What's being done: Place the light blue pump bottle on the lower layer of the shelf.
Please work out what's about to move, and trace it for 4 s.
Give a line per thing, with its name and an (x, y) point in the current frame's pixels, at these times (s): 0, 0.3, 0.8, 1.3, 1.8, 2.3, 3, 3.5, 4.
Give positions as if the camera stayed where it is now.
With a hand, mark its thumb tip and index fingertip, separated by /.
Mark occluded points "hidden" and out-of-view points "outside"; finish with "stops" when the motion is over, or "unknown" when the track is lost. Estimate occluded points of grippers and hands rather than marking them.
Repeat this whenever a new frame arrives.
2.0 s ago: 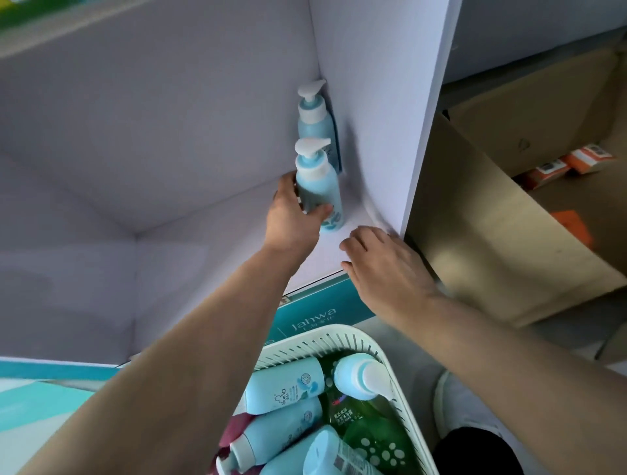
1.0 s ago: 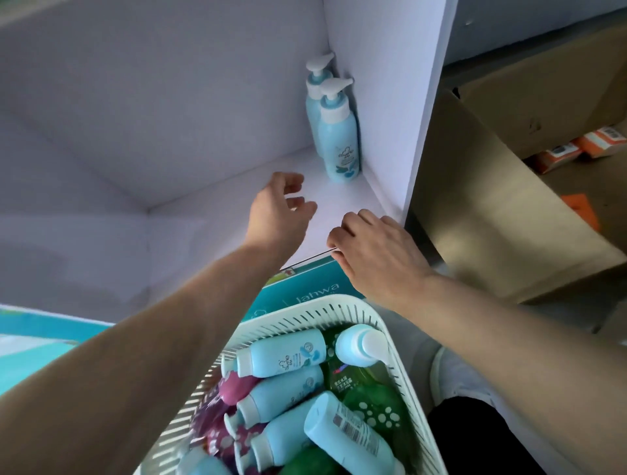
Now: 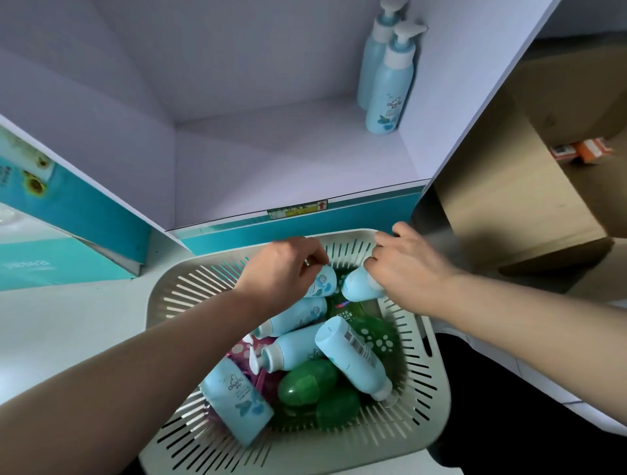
light blue pump bottle: (361, 285) (350, 273) (329, 142) (379, 125) (402, 109) (402, 101) stops
light blue pump bottle: (319, 282) (319, 282) (319, 282) (319, 282) (319, 282) (319, 282) (320, 273) (342, 251) (409, 129)
left hand: (317, 264)/(325, 261) (342, 299)/(346, 250) (352, 158)/(321, 133) (388, 153)/(368, 116) (407, 139)/(384, 108) (319, 206)/(324, 195) (319, 276)/(287, 274) (347, 256)/(324, 244) (406, 143)/(391, 112)
right hand: (389, 283)/(380, 276) (368, 272)/(341, 253) (388, 219)/(383, 196) (383, 246)/(371, 218) (387, 246)/(371, 219) (383, 246)/(358, 225) (369, 253)/(338, 215) (394, 252)/(372, 208) (396, 252)/(380, 211)

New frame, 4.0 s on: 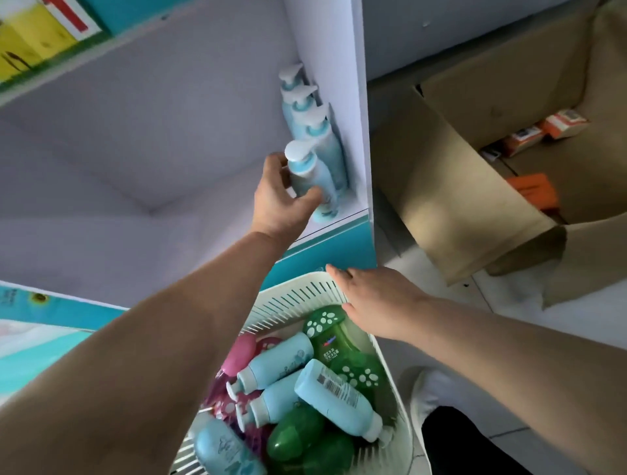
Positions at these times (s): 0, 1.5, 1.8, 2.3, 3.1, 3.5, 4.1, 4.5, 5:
light blue pump bottle: (312, 180) (330, 177) (336, 175) stops
light blue pump bottle: (338, 399) (338, 399) (338, 399) (342, 405) (330, 403) (280, 326) (293, 279) (284, 276) (275, 222)
light blue pump bottle: (275, 362) (275, 362) (275, 362) (275, 362) (275, 362) (275, 362) (284, 354) (278, 357) (171, 304)
left hand: (318, 191)/(300, 167) (342, 209)/(307, 178) (255, 271)/(261, 258) (245, 337)/(256, 341) (256, 355)/(264, 349) (260, 362)/(263, 349) (277, 361)/(275, 334) (285, 370)/(266, 363) (202, 294)/(187, 278)
right hand: (346, 287)/(323, 251) (360, 229)/(349, 215) (300, 299)/(284, 299) (322, 419)/(305, 375) (345, 413)/(335, 382) (307, 355)/(271, 310) (289, 321)/(276, 272) (274, 316)/(281, 259) (258, 259)/(279, 209)

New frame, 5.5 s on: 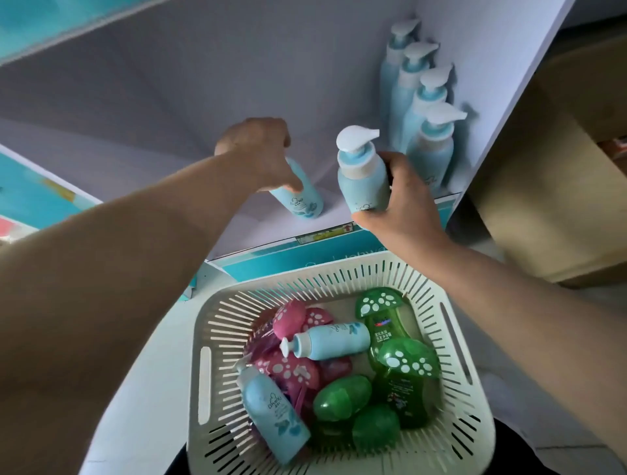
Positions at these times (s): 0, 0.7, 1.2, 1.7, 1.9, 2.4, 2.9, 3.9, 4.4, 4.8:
light blue pump bottle: (362, 176) (405, 188) (399, 177) (388, 162) (370, 137) (334, 148) (354, 118) (353, 131) stops
light blue pump bottle: (296, 190) (326, 139) (339, 98) stops
light blue pump bottle: (330, 342) (330, 342) (330, 342) (330, 342) (330, 342) (330, 342) (330, 342) (330, 342) (311, 344) (324, 333)
left hand: (304, 183)/(290, 143) (351, 149)/(312, 143) (357, 123)/(329, 111) (328, 154)/(335, 128) (332, 189)/(347, 151) (351, 171)/(322, 145) (373, 134)/(341, 121) (286, 312)/(296, 302) (261, 306)/(273, 297) (263, 346)/(272, 338)
right hand: (355, 206)/(370, 162) (391, 223)/(417, 173) (384, 212)/(410, 166) (368, 202)/(398, 147) (352, 178)/(383, 124) (368, 184)/(359, 151) (390, 219)/(383, 206) (355, 341)/(333, 333) (325, 358)/(313, 331) (322, 363)/(312, 316)

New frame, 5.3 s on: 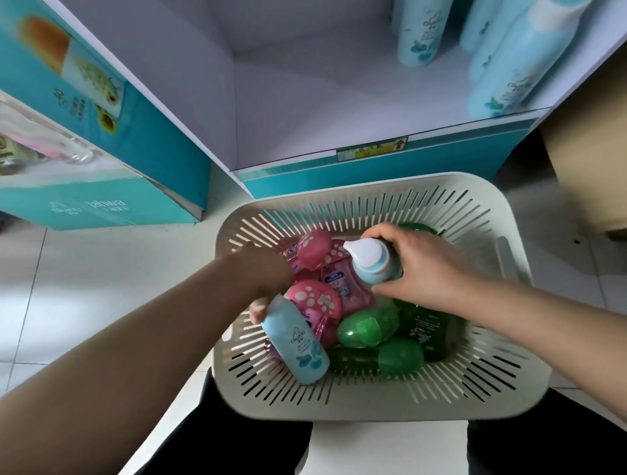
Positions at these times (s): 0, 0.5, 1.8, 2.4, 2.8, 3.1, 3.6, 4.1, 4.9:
light blue pump bottle: (374, 260) (401, 226) (547, 116) (488, 95) (456, 41) (464, 53) (465, 51) (463, 60) (466, 65)
light blue pump bottle: (294, 339) (333, 275) (468, 7) outside stops
left hand: (269, 309)/(286, 286) (323, 272)/(328, 245) (451, 50)/(416, 17) (472, 83)/(470, 63) (483, 19)/outside (490, 31)/outside (487, 74)/outside (468, 90)/(466, 15) (367, 132)/(379, 110)
right hand: (370, 293)/(361, 240) (390, 261)/(404, 198) (532, 141)/(586, 63) (465, 115)/(527, 49) (442, 124)/(496, 43) (475, 146)/(485, 111) (467, 150)/(477, 114) (464, 147)/(472, 109) (426, 168)/(427, 137)

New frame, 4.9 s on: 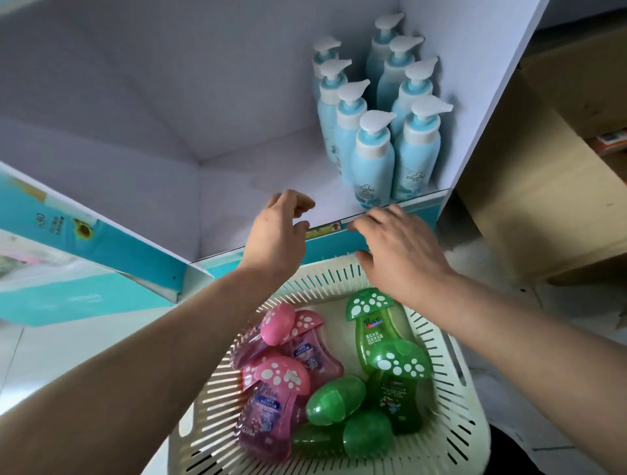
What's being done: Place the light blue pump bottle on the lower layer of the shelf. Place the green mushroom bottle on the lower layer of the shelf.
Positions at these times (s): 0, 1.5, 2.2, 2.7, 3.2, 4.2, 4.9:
green mushroom bottle: (336, 401) (325, 405) (347, 350) (363, 332) (328, 281) (304, 216) (291, 183)
green mushroom bottle: (348, 436) (348, 436) (345, 415) (340, 398) (237, 227) (266, 159) (265, 112)
left hand: (301, 222)/(309, 204) (257, 336)/(264, 323) (335, 398)/(332, 378) (323, 406)/(331, 369) (247, 260)/(239, 231) (247, 159)/(250, 108) (254, 99)/(247, 84)
right hand: (352, 248)/(350, 222) (334, 432)/(308, 388) (341, 365)/(348, 320) (353, 341)/(360, 309) (317, 298)/(324, 253) (282, 221)/(290, 172) (284, 190)/(285, 139)

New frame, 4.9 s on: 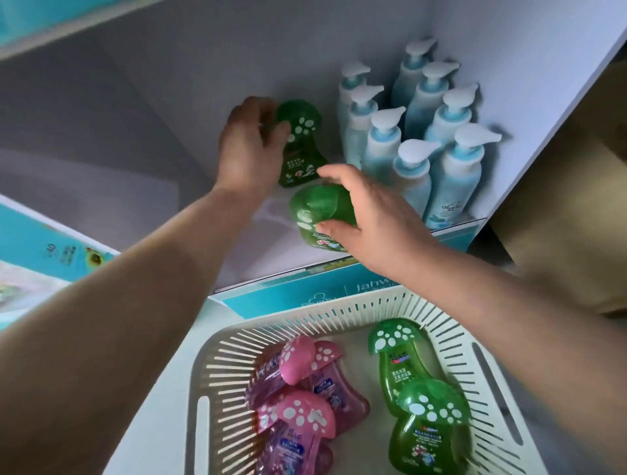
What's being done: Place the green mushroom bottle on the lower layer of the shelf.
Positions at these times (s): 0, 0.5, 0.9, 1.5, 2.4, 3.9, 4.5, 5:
green mushroom bottle: (323, 215) (326, 215) (313, 178) (307, 164) (301, 177) stops
green mushroom bottle: (299, 142) (293, 129) stops
light green mushroom bottle: (400, 355) (400, 355) (400, 355) (400, 355) (400, 355) (378, 375) (293, 203) (307, 195)
green mushroom bottle: (429, 427) (429, 427) (429, 427) (429, 427) (429, 427) (410, 421) (386, 308) (372, 302)
left hand: (283, 126)/(275, 111) (314, 226)/(317, 169) (302, 175)/(294, 130) (288, 162)/(282, 119) (351, 358)/(358, 350) (379, 385)/(370, 345) (280, 217)/(258, 174) (293, 203)/(286, 158)
right hand: (317, 224)/(318, 169) (342, 238)/(353, 179) (358, 259)/(363, 243) (366, 266)/(359, 253) (421, 364)/(402, 362) (419, 438)/(388, 392) (374, 335)/(368, 267) (363, 322)/(359, 253)

